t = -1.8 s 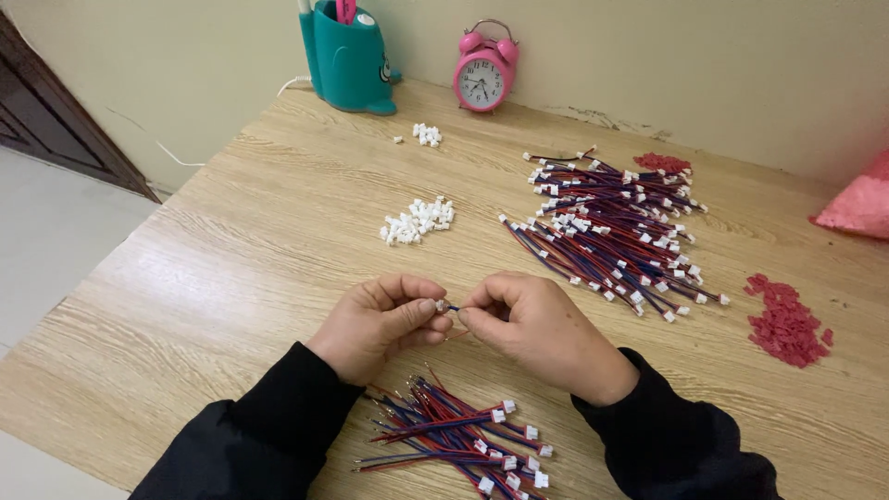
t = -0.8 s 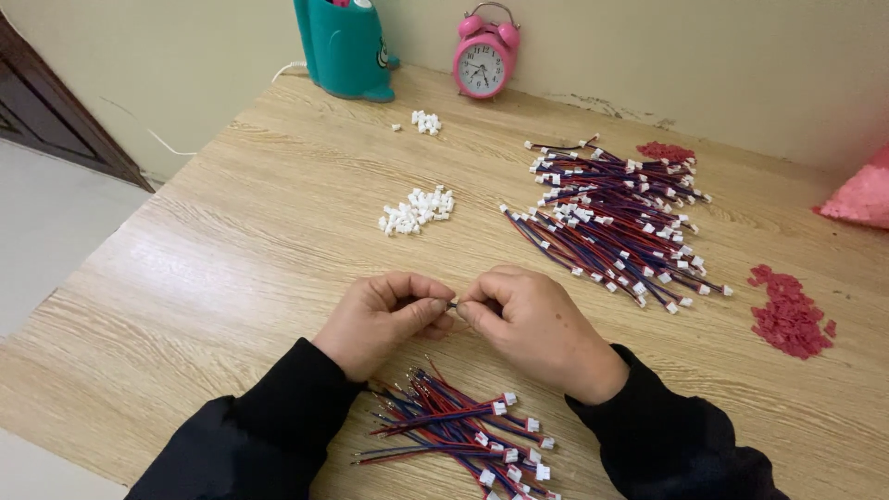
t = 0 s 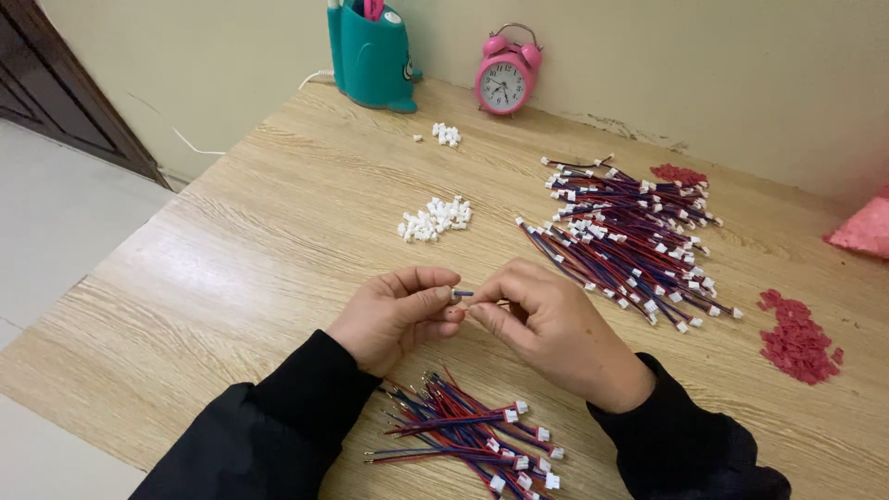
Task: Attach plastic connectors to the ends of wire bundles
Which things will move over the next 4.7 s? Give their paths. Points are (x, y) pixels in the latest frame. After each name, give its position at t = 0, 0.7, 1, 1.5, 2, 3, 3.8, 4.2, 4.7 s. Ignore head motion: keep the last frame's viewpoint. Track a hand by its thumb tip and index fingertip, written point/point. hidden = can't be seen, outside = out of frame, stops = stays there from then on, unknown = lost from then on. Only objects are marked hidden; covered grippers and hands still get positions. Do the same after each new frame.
red and blue wire bundle: (483, 299) (485, 300) (484, 301) (482, 303) (520, 280) (541, 285) stops
small white plastic connector: (453, 294) (458, 299) (458, 299) (457, 300) (496, 276) (515, 258) stops
red and blue wire bundle: hidden hidden hidden hidden hidden (497, 397) (496, 345) (504, 338) (505, 326)
left hand: (449, 295)/(456, 283) (451, 300)/(459, 290) (451, 301)/(459, 292) (452, 298)/(461, 292) (455, 296)/(455, 274) (458, 458)/(428, 317) (510, 348)/(512, 356) (513, 348)/(504, 371) (452, 336)/(456, 338)
right hand: (479, 306)/(470, 308) (482, 303)/(489, 312) (481, 302)/(488, 314) (478, 302)/(484, 316) (519, 289)/(523, 290) (544, 381)/(547, 368) (563, 346)/(555, 339) (512, 345)/(509, 346) (561, 313)/(559, 308)

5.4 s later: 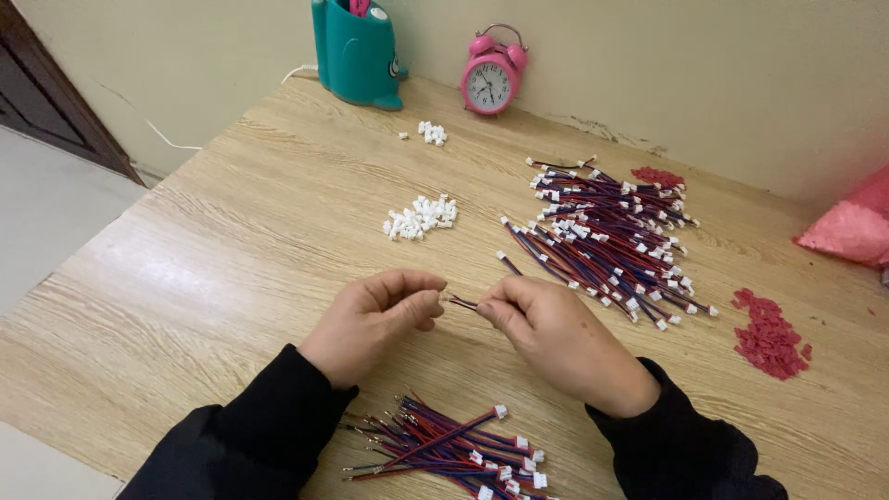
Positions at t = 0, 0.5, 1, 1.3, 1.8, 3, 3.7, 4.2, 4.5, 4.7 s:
red and blue wire bundle: (479, 307) (471, 304) (466, 302) (467, 313) (463, 308) (458, 303) (465, 309) (478, 296) stops
left hand: (437, 298)/(442, 288) (448, 306)/(445, 308) (442, 297)/(440, 300) (444, 295)/(447, 310) (453, 304)/(458, 307) (438, 293)/(446, 302) (442, 299)/(443, 302) (428, 289)/(425, 288) (430, 295)/(432, 294) (432, 295)/(434, 293)
right hand: (488, 305)/(484, 318) (472, 305)/(474, 319) (470, 307)/(472, 315) (476, 310)/(469, 322) (471, 312)/(466, 316) (459, 310)/(451, 312) (471, 310)/(465, 318) (512, 303)/(504, 320) (522, 295)/(518, 315) (527, 295)/(521, 310)

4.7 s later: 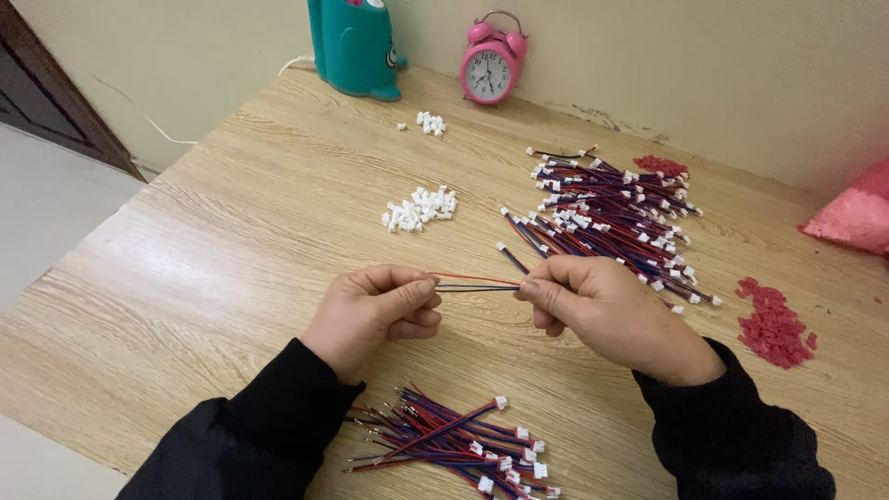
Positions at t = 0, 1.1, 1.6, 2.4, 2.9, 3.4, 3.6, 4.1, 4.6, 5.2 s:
red and blue wire bundle: (481, 285) (480, 297) (468, 300) (464, 295) (457, 301) stops
right hand: (527, 286)/(521, 302) (517, 297)/(514, 315) (460, 298)/(450, 282) (470, 298)/(465, 303) (463, 302)/(457, 310) (461, 294)/(459, 299) (463, 292)/(465, 299) (456, 299)/(452, 303) stops

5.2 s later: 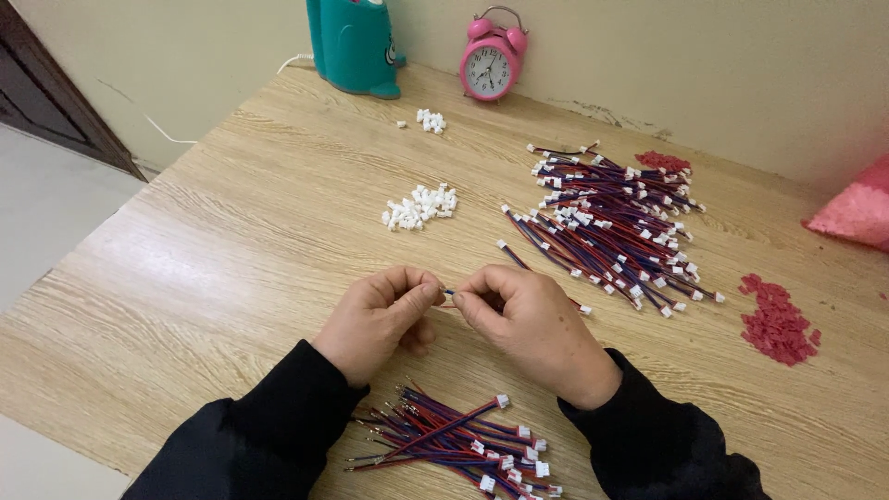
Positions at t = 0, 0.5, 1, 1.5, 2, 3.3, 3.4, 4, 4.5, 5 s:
red and blue wire bundle: (457, 294) (457, 295) (460, 295) (490, 297) (492, 296) (473, 292) (474, 294) (489, 294) (489, 297) (488, 302)
left hand: (434, 285)/(440, 293) (435, 288)/(437, 297) (433, 287)/(438, 293) (377, 226)/(379, 215) (413, 226)/(415, 222) (444, 287)/(452, 279) (441, 288)/(451, 279) stops

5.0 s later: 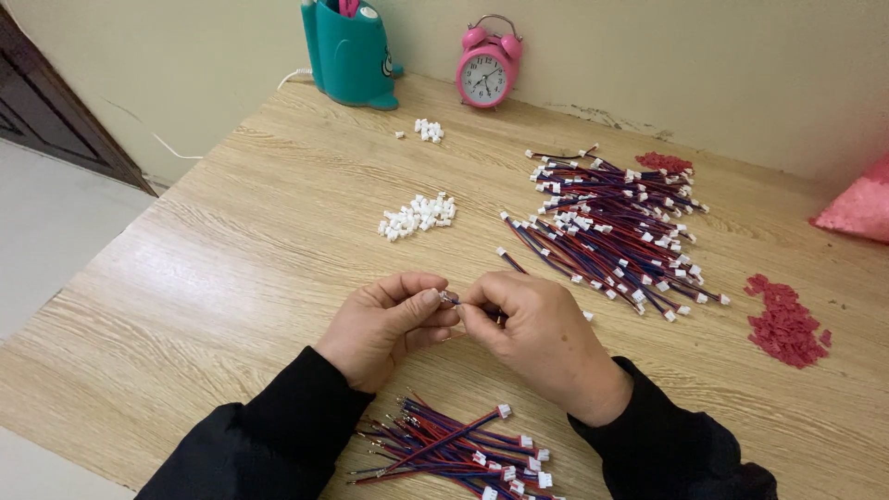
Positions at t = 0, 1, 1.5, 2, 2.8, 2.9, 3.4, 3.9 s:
red and blue wire bundle: (486, 312) (483, 312) (483, 308) (479, 308) (467, 302) (465, 301) (469, 295) (468, 293)
left hand: (434, 296)/(443, 288) (444, 307)/(450, 298) (441, 298)/(447, 295) (446, 298)/(451, 300) (427, 280)/(434, 269) (427, 279)/(434, 268) (432, 286)/(441, 273) (433, 291)/(438, 285)
right hand: (460, 307)/(467, 315) (466, 312)/(466, 321) (463, 305)/(464, 312) (460, 305)/(460, 313) (445, 311)/(440, 308) (448, 318)/(441, 315) (461, 302)/(462, 305) (462, 301)/(467, 309)

